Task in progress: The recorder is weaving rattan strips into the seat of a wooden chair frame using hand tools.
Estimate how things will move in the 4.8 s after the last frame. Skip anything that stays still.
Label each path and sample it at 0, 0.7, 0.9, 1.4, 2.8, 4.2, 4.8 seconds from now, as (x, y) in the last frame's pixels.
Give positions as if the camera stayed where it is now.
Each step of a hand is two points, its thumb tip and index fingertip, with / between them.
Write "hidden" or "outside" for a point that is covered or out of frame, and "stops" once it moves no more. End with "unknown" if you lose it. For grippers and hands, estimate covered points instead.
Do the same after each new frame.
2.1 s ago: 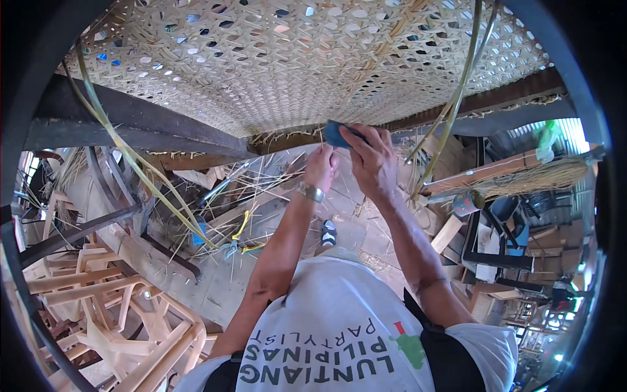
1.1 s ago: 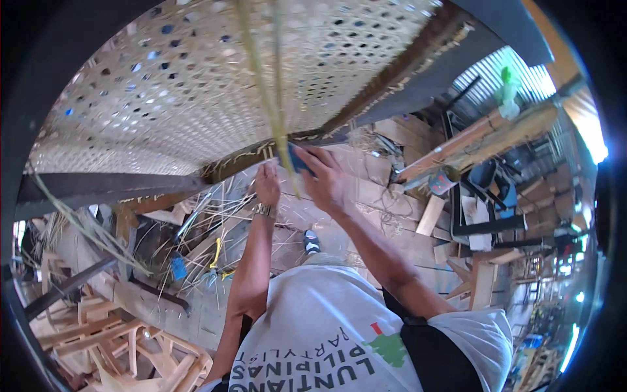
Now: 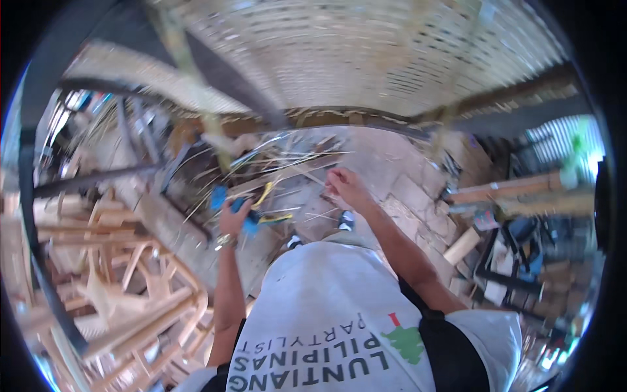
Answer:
blue sponge: (246, 217) (224, 218) stops
long thin pale rattan strip: hidden (456, 149) (456, 140) (466, 166) (442, 159) stops
left hand: (230, 206)/(213, 205) (403, 153)/(397, 146) (443, 142)/(433, 135) (465, 145)/(459, 143) (334, 238)/(334, 241) (343, 130)/(342, 138) (336, 131)/(336, 130)
right hand: (306, 178)/(306, 175) (460, 142)/(447, 137) (449, 147)/(443, 148) (466, 178)/(464, 171) (341, 207)/(339, 202) (377, 162)/(376, 156) (358, 134)/(357, 129)

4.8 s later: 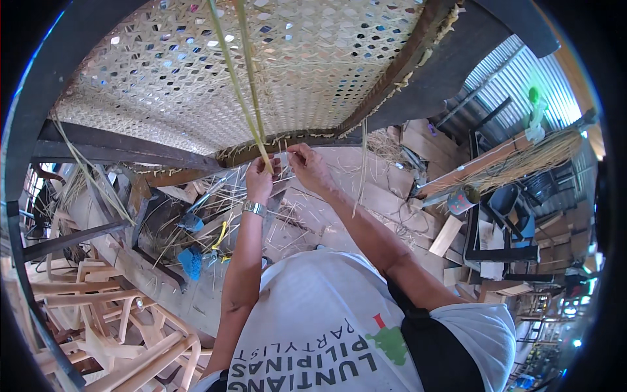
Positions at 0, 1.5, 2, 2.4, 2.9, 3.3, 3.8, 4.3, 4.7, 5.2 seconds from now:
left hand: (255, 161)/(256, 160) (260, 157)/(260, 151) (257, 158)/(256, 156) (252, 145)/(251, 144) (253, 143)/(254, 142) (250, 136)/(252, 137) (275, 148)/(277, 142) (254, 135)/(252, 134) (243, 137)/(241, 143) (258, 144)/(256, 145)
right hand: (273, 159)/(273, 154) (263, 142)/(263, 144) (266, 147)/(265, 142) (265, 152)/(265, 143) (263, 154)/(267, 149) (268, 134)/(268, 144) (265, 155)/(265, 142) (265, 152)/(265, 147) (268, 137)/(274, 135) (262, 139)/(265, 140)

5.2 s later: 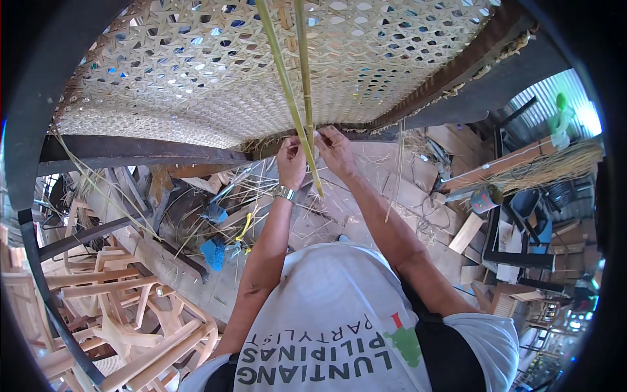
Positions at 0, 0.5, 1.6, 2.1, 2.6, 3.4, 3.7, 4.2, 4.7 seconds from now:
short thin rattan strip ends: (309, 140) (312, 142) (313, 139) (313, 137) (318, 135) (323, 135) (321, 135) (324, 133) (332, 136)
left hand: (288, 143)/(287, 143) (295, 152)/(289, 135) (294, 138)/(289, 132) (271, 136)/(265, 141) (273, 135)/(267, 135) (278, 139)/(266, 140) (280, 145)/(282, 132) (292, 137)/(285, 135) (299, 138)/(302, 146)
right hand: (293, 138)/(296, 139) (294, 137)/(299, 143) (297, 142)/(300, 148) (315, 144)/(320, 142) (315, 147)/(326, 140) (314, 143)/(324, 148) (313, 145)/(325, 148) (318, 140)/(325, 137) (327, 144)/(331, 145)

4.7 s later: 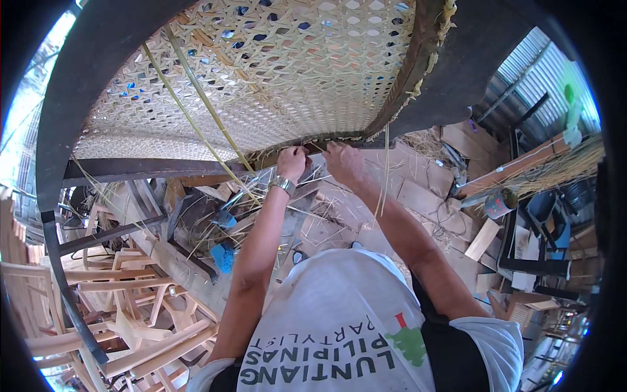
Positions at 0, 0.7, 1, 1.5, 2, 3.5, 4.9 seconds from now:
short thin rattan strip ends: (315, 146) (312, 150) (305, 150) (301, 146) (302, 148) (293, 146) (301, 157)
left hand: (284, 150)/(289, 157) (288, 156)/(294, 162) (281, 158)/(286, 163) (266, 161)/(263, 166) (271, 154)/(267, 149) (278, 150)/(273, 153) (275, 156)/(274, 157)
right hand: (306, 155)/(312, 154) (305, 161)/(307, 158) (297, 158)/(296, 155) (297, 162)/(299, 159) (292, 160)/(297, 158) (288, 151)/(282, 147) (290, 155)/(292, 158)

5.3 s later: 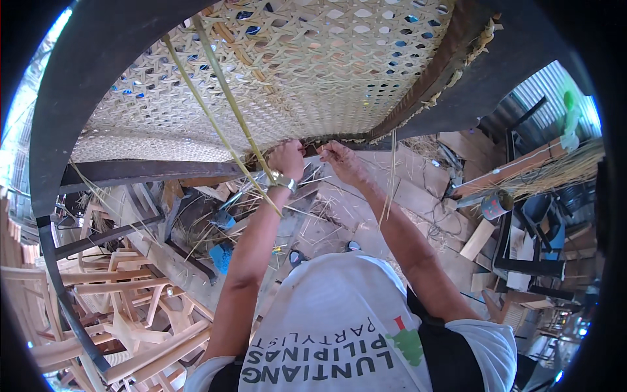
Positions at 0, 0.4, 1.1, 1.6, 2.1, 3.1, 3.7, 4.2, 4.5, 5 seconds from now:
short thin rattan strip ends: (313, 149) (317, 148) (316, 153) (321, 150) (328, 148) (318, 152) (312, 152) (314, 154) (303, 162) (304, 156)
left hand: (282, 152)/(283, 149) (280, 152)/(279, 144) (282, 142)/(287, 150) (294, 142)/(292, 140) (300, 147)/(301, 156) (291, 148)/(290, 153) (284, 154)/(286, 156) (284, 167)/(280, 169) (302, 187)/(303, 190) (287, 165)/(294, 161)
right hand: (304, 155)/(305, 155) (305, 157)/(305, 155) (304, 155)/(306, 157) (311, 145)/(309, 148) (322, 145)/(321, 149) (312, 148)/(312, 155) (302, 166)/(304, 164) (294, 161)/(296, 164) (282, 161)/(287, 159) (282, 156)/(281, 166)

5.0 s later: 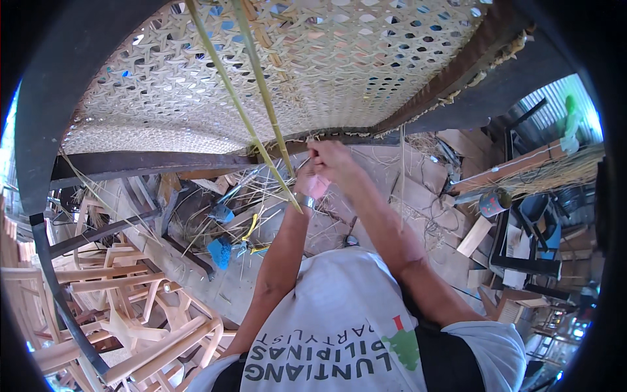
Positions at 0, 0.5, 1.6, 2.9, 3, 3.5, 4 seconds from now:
short thin rattan strip ends: (312, 147) (313, 145) (317, 140) (320, 134) (313, 135) stops
left hand: (294, 156)/(301, 151) (297, 158)/(296, 152) (294, 138)/(281, 137) (302, 146)/(300, 144) (288, 140)/(291, 146) (286, 148)/(289, 142) (287, 142)/(282, 143)
right hand: (290, 146)/(288, 156) (302, 140)/(303, 137) (304, 154)/(307, 152) (306, 135)/(306, 139) (302, 132)/(297, 142) (303, 148)/(298, 140) (301, 144)/(303, 132)

